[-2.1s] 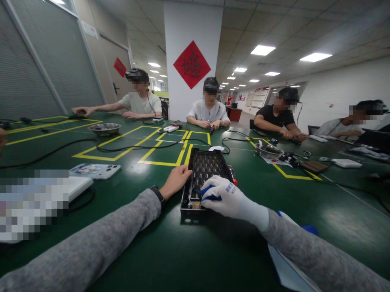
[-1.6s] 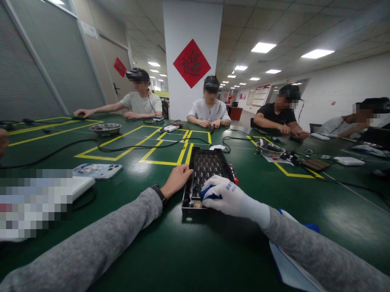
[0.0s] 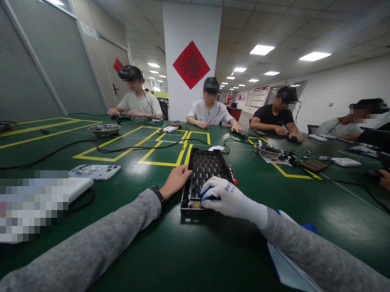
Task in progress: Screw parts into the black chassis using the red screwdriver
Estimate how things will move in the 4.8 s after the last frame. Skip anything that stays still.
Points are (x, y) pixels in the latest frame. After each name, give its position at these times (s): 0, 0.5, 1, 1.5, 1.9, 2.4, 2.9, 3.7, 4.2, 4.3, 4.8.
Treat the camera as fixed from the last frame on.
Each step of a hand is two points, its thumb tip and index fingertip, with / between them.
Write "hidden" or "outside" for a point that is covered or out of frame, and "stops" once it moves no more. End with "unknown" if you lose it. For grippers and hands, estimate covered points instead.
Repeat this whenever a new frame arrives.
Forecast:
left hand: (190, 171)/(184, 176) (190, 171)/(184, 176) (190, 171)/(184, 176) (185, 163)/(181, 177) (184, 167)/(182, 180) (189, 169)/(181, 180) stops

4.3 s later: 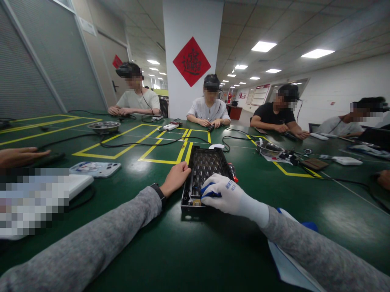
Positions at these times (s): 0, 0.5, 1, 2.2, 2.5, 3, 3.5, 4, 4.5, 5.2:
red-handled screwdriver: (236, 178) (236, 178) (236, 178) (236, 178) (236, 178) (236, 178) (236, 178) (236, 177) (251, 162) (223, 162)
right hand: (205, 202)/(204, 201) (204, 202)/(204, 201) (205, 202)/(205, 201) (203, 201)/(203, 201) (204, 202)/(204, 201) (203, 200)/(204, 200) (222, 162)/(214, 154) (230, 169)/(237, 169) (245, 150)/(247, 158) (225, 161)/(226, 158)

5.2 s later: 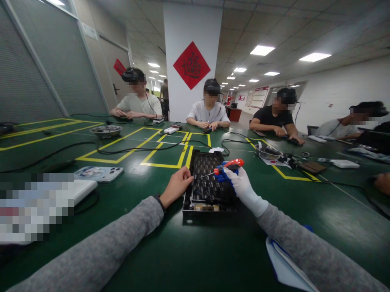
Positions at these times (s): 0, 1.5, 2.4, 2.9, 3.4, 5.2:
red-handled screwdriver: (223, 169) (233, 184) stops
left hand: (192, 178)/(190, 179) (197, 179)/(197, 179) (196, 182)/(197, 182) (197, 182)/(196, 184) (192, 179)/(187, 185) (193, 186)/(194, 201)
right hand: (226, 167)/(226, 164) (234, 169)/(239, 165) (200, 180)/(200, 181) (202, 178)/(205, 182) (198, 198)/(196, 199) (198, 199)/(197, 201)

